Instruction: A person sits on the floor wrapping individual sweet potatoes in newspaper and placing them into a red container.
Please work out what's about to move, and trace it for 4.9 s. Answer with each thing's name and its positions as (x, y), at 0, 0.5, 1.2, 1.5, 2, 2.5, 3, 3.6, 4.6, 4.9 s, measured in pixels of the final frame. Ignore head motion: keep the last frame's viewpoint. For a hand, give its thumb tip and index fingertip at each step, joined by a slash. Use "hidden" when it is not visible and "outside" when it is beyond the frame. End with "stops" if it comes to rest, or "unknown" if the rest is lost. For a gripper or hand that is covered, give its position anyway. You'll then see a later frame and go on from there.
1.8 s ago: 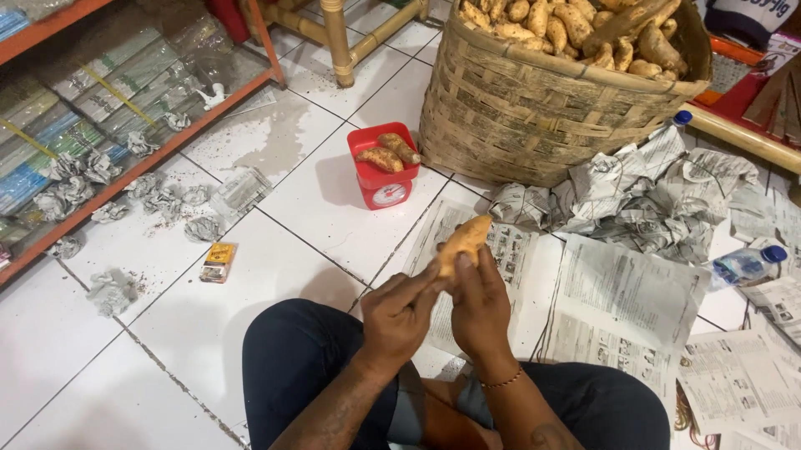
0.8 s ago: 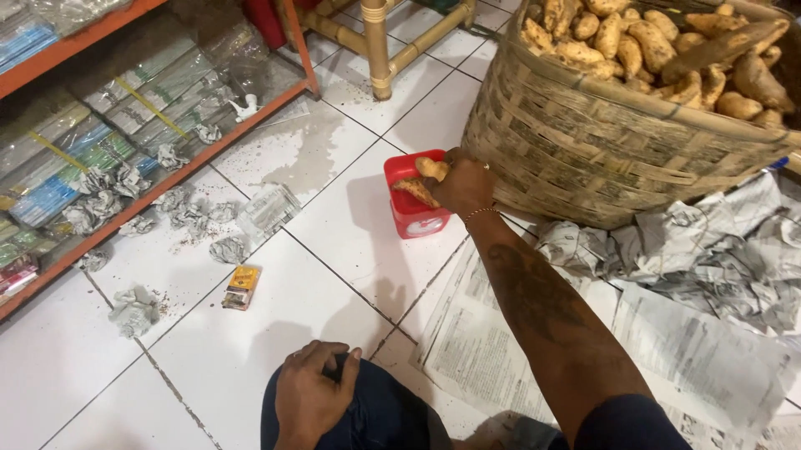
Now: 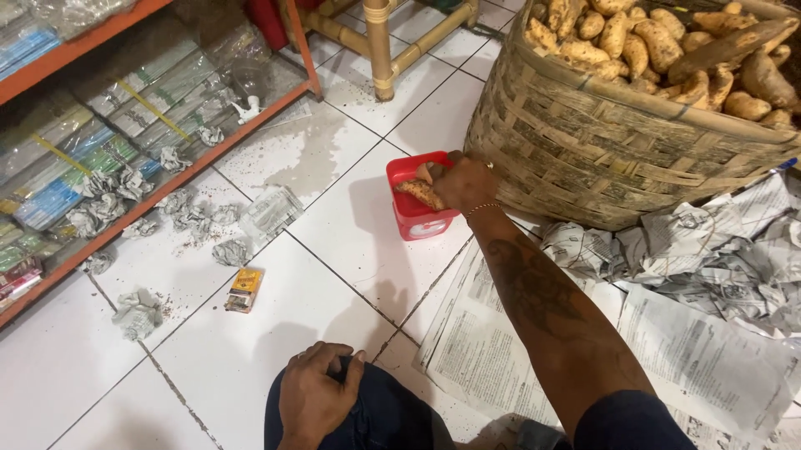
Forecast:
left hand: (357, 359)/(349, 360) (362, 373)/(354, 361) (363, 391)/(350, 392) (422, 351)/(413, 331) (428, 355)/(433, 326) (428, 353)/(430, 323) (427, 342)/(425, 325) (424, 344)/(422, 338) (423, 350)/(425, 342) (424, 350)/(424, 343)
right hand: (434, 164)/(451, 164) (543, 318)/(559, 332) (600, 446)/(608, 424) (570, 391)/(580, 380) (509, 371)/(523, 339) (511, 367)/(533, 343) (539, 351)/(553, 351) (543, 355)/(555, 352) stops

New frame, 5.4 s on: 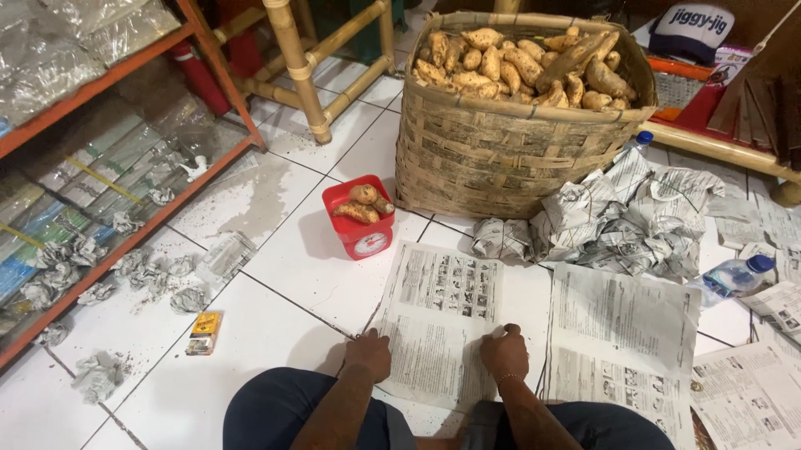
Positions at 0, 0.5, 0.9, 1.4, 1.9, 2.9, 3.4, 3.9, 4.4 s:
pale orange sweet potato: (363, 194) (363, 194) (363, 194) (363, 194) (363, 194) (394, 187) (422, 313) (429, 318) (427, 326)
left hand: (379, 359)/(379, 349) (378, 356)/(380, 346) (380, 350)/(380, 340) (381, 344)/(378, 335) (311, 362)/(293, 341) (311, 354)/(298, 341) (387, 366)/(368, 335) (395, 378)/(390, 342) (399, 369)/(391, 334)
right hand: (488, 338)/(507, 330) (483, 333)/(497, 322) (482, 334)/(494, 322) (478, 329)/(484, 329) (390, 212)/(398, 199) (391, 193)/(396, 184) (420, 323)/(433, 317) (425, 329)/(441, 325) (427, 333)/(440, 340)

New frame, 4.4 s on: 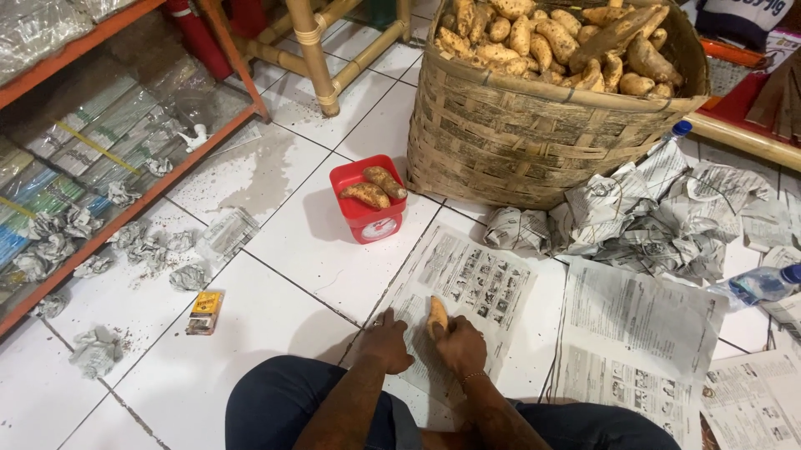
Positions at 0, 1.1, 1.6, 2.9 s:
long brownish sweet potato: (384, 183) (383, 184) (384, 181) (460, 304)
right hand: (437, 326)/(449, 332) (395, 203)/(403, 192) (398, 194)/(405, 194) (471, 331)/(470, 330)

